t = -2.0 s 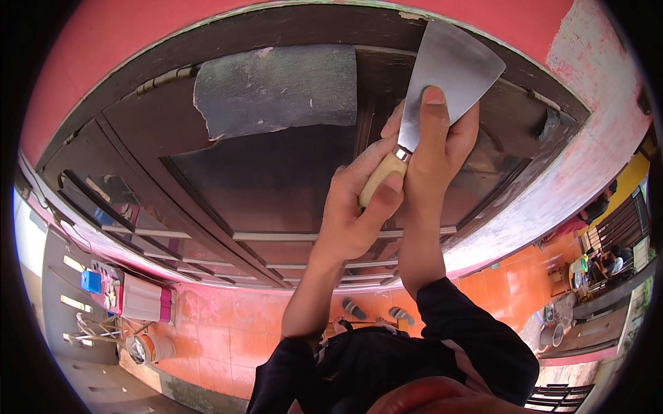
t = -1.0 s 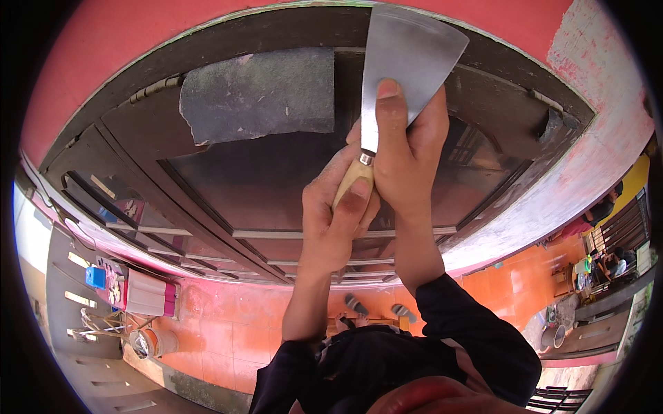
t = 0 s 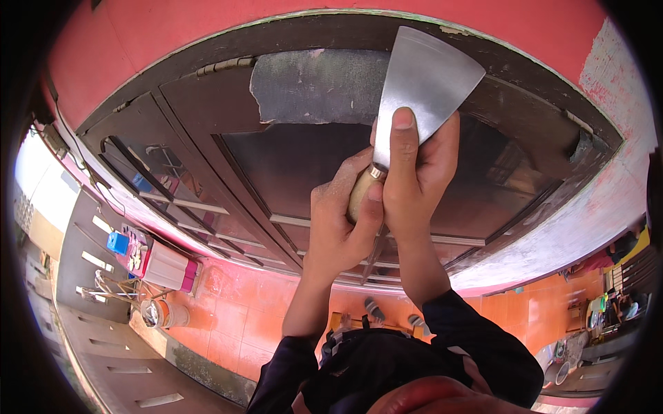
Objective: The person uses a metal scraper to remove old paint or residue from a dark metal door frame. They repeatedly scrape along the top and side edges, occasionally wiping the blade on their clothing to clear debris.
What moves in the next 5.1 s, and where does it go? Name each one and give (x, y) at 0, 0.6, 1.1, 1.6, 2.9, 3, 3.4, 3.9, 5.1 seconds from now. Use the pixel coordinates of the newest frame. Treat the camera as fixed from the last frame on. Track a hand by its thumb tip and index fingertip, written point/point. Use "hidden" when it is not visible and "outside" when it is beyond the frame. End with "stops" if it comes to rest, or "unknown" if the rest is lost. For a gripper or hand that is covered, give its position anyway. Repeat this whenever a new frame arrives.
metal scraper with wooden handle: (399, 119) (427, 107) (406, 102) (403, 99) (379, 96) (344, 89) (324, 88) (308, 80) (277, 89)
left hand: (379, 187)/(378, 150) (403, 172)/(408, 143) (385, 167)/(389, 143) (385, 167)/(395, 145) (353, 159)/(371, 140) (329, 153)/(353, 130) (315, 154)/(338, 134) (290, 148)/(326, 131) (253, 147)/(285, 129)
right hand: (406, 116)/(405, 98) (433, 94)/(432, 89) (412, 85)/(410, 84) (411, 87)/(410, 82) (374, 80)/(377, 80) (351, 77)/(355, 76) (337, 74)/(343, 66) (313, 68)/(327, 77) (282, 73)/(283, 69)

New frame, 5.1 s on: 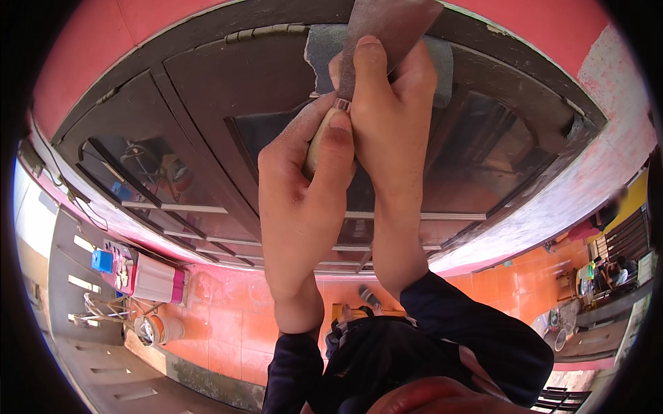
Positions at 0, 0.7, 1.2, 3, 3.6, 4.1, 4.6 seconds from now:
metal scraper with wooden handle: (357, 57) (374, 68) (389, 65) (361, 72) (354, 67) (354, 63) (455, 74)
left hand: (337, 115)/(353, 101) (365, 131)/(362, 107) (368, 129)/(371, 111) (340, 133)/(349, 117) (337, 125)/(349, 104) (335, 127)/(347, 105) (455, 167)/(445, 109)
right hand: (366, 40)/(358, 38) (383, 48)/(370, 61) (388, 49)/(379, 56) (362, 52)/(354, 58) (361, 54)/(358, 58) (353, 46)/(349, 57) (461, 73)/(433, 58)

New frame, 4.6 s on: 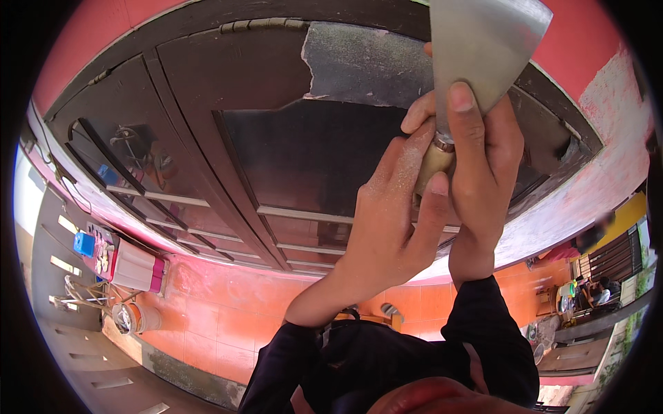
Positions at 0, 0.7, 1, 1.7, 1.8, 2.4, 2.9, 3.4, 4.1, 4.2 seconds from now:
metal scraper with wooden handle: (456, 88) (469, 32) (468, 31) (464, 22) (460, 19) (468, 22) (487, 34) (491, 36) (488, 45) (483, 41)
left hand: (446, 185)/(441, 123) (498, 106)/(426, 14) (492, 110)/(424, 18) (514, 99)/(452, 22) (511, 108)/(447, 21) (519, 98)/(425, 4) (533, 127)/(465, 23) (534, 142)/(475, 30) (547, 144)/(478, 34) (547, 147)/(483, 40)
right hand: (463, 88)/(434, 69) (454, 68)/(452, 32) (453, 50)/(446, 9) (456, 61)/(442, 14) (455, 61)/(440, 15) (464, 40)/outside (476, 61)/(461, 19) (479, 67)/(465, 27) (487, 68)/(472, 31) (490, 75)/(475, 37)

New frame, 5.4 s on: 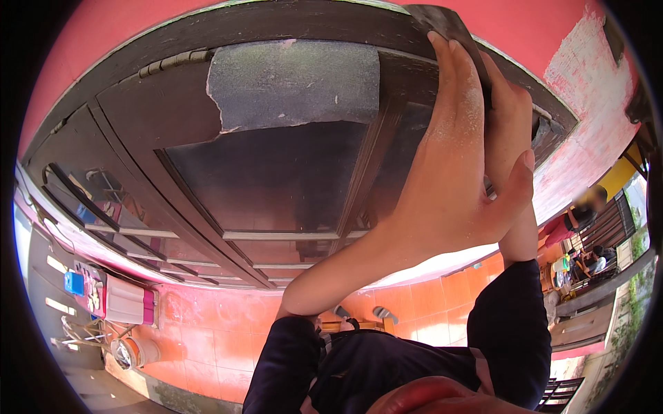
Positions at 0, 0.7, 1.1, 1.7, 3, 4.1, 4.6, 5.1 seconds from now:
metal scraper with wooden handle: (474, 57) (438, 36) (436, 36) (443, 50) (396, 264) (535, 178) (575, 139) (576, 133)
left hand: (513, 167)/(443, 47) (501, 161)/(421, 40) (496, 164)/(430, 40) (490, 172)/(436, 54) (401, 267)/(382, 248) (542, 234)/(542, 186) (582, 192)/(580, 140) (581, 192)/(575, 134)
right hand: (450, 68)/(442, 31) (436, 67)/(423, 23) (443, 74)/(434, 33) (434, 79)/(436, 50) (411, 283)/(403, 266) (536, 210)/(533, 188) (577, 160)/(568, 139) (575, 152)/(568, 131)

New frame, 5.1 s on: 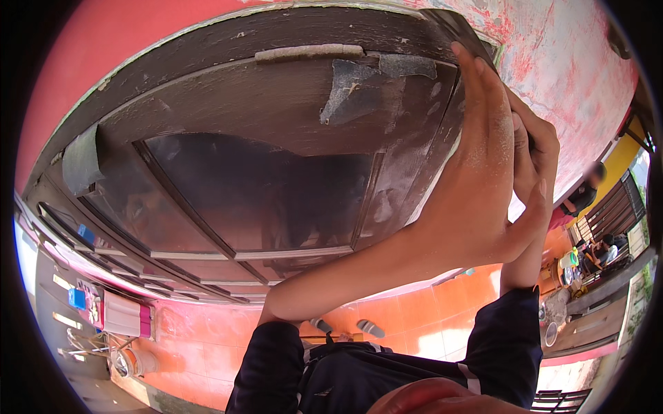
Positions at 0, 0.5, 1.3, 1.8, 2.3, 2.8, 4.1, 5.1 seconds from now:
metal scraper with wooden handle: (485, 64) (457, 32) (434, 49) (419, 42) (393, 41) (398, 39) (299, 47) (398, 49)
left hand: (528, 188)/(465, 61) (513, 176)/(435, 36) (473, 163)/(375, 26) (460, 168)/(351, 22) (445, 171)/(319, 25) (435, 183)/(311, 21) (383, 201)/(251, 59) (439, 204)/(372, 55)
right hand: (497, 107)/(478, 72) (466, 80)/(447, 46) (443, 93)/(429, 59) (448, 89)/(431, 58) (432, 91)/(418, 56) (425, 100)/(417, 60) (343, 135)/(350, 85) (413, 108)/(404, 81)

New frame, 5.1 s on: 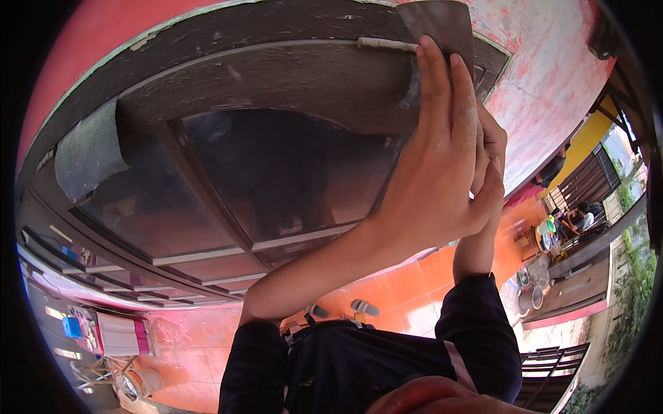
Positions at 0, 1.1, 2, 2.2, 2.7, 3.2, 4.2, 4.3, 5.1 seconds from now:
metal scraper with wooden handle: (461, 57) (460, 57) (465, 51) (465, 47) (395, 31) (430, 48) (404, 45) (390, 42) (301, 22)
left hand: (489, 168)/(453, 62) (491, 165)/(452, 60) (506, 169)/(456, 57) (507, 172)/(454, 55) (468, 158)/(381, 34) (483, 179)/(404, 48) (467, 174)/(376, 40) (462, 172)/(366, 38) (404, 161)/(260, 29)
right hand: (472, 102)/(447, 77) (476, 96)/(444, 66) (470, 85)/(441, 50) (461, 77)/(431, 43) (414, 87)/(396, 52) (438, 94)/(428, 65) (409, 90)/(392, 56) (400, 92)/(384, 56) (318, 74)/(311, 37)

